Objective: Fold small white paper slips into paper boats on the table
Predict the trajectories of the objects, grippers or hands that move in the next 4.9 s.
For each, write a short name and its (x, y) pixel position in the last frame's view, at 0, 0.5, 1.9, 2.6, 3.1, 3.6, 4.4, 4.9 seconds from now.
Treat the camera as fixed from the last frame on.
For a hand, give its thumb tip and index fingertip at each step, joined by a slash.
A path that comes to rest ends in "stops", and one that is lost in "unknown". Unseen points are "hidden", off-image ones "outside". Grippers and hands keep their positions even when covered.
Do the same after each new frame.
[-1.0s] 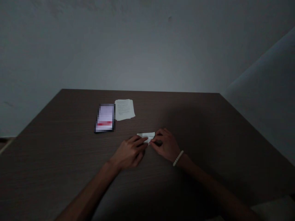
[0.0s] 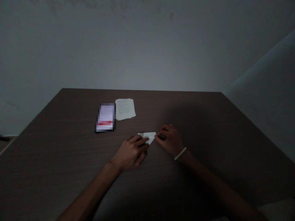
left hand: (145, 152)/(149, 147) (145, 152)/(151, 147) (145, 152)/(150, 149) (145, 148)/(148, 145) (144, 141)/(145, 135) stops
right hand: (156, 135)/(157, 137) (155, 147)/(150, 145) (157, 135)/(157, 135) (152, 140)/(151, 132) (149, 139)/(148, 132) stops

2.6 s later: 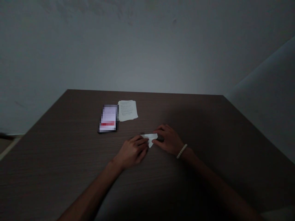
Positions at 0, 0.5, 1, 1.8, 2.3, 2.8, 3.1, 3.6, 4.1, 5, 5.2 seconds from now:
left hand: (146, 149)/(149, 147) (146, 142)/(146, 137) (146, 143)/(146, 136) (145, 143)/(146, 135) (145, 142)/(146, 135) (144, 141)/(146, 135) (145, 141)/(146, 132) (145, 142)/(146, 135) (145, 140)/(145, 137) (145, 139)/(146, 140) (144, 140)/(147, 141)
right hand: (153, 141)/(153, 133) (150, 140)/(150, 134) (150, 140)/(151, 134) (150, 140)/(150, 134) (150, 140)/(150, 133) (150, 140)/(150, 134) (151, 139)/(151, 134) (151, 138)/(151, 134) (147, 140)/(148, 137) (150, 139)/(148, 140) (150, 139)/(149, 141)

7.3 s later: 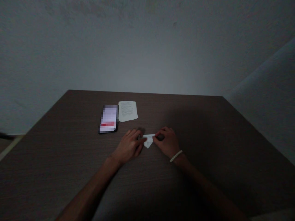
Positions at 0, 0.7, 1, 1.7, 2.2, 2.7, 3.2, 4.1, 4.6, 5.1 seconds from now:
left hand: (143, 143)/(147, 141) (143, 143)/(147, 141) (143, 144)/(147, 141) (145, 144)/(148, 141) (145, 143)/(147, 141) (144, 143)/(147, 141) (144, 143)/(147, 142) (144, 141)/(142, 134) (142, 138)/(139, 132) (139, 135)/(137, 133)
right hand: (155, 136)/(156, 137) (157, 136)/(157, 136) (159, 135)/(159, 136) (152, 136)/(152, 136) (149, 137)/(152, 135) (151, 136)/(152, 135) (156, 135)/(154, 136) (149, 153)/(145, 147) stops

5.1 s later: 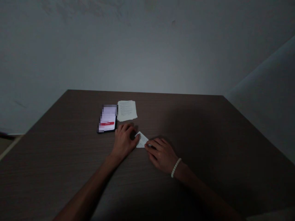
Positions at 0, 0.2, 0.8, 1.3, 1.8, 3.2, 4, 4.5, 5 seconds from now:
left hand: (138, 135)/(136, 132) (138, 133)/(136, 132) (136, 131)/(136, 132) (138, 135)/(137, 132) (133, 136)/(137, 133) (135, 136)/(136, 132) (139, 143)/(141, 139) stops
right hand: (148, 153)/(144, 148) (149, 153)/(144, 148) (148, 153)/(144, 148) (144, 145)/(144, 146) (144, 145)/(140, 140) (153, 153)/(149, 151) (147, 146)/(148, 142) (146, 143)/(148, 138) (148, 143)/(149, 141)

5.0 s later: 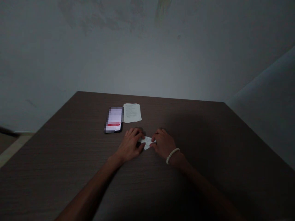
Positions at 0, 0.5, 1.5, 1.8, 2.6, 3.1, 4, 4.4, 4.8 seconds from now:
left hand: (145, 144)/(145, 140) (144, 144)/(145, 140) (146, 146)/(146, 147) (145, 147)/(145, 149) (147, 145)/(147, 146) (149, 143)/(148, 145) (148, 143)/(149, 144) (148, 144)/(149, 145) (148, 145)/(149, 148)

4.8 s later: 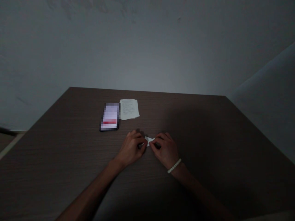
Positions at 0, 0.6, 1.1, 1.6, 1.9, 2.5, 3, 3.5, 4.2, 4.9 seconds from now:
left hand: (146, 143)/(147, 146) (148, 146)/(148, 147) (147, 146)/(146, 148) (147, 146)/(148, 146) (146, 145)/(147, 146) (146, 145)/(147, 146) (141, 140)/(144, 141) (141, 137)/(141, 137) (141, 139)/(141, 136) (133, 135)/(137, 135)
right hand: (151, 142)/(152, 145) (152, 144)/(153, 145) (154, 143)/(154, 144) (162, 141)/(161, 142) (153, 143)/(154, 143) (162, 140)/(161, 141) (155, 152)/(150, 148) (152, 154)/(147, 150) (152, 153)/(147, 151) (150, 150)/(147, 149)

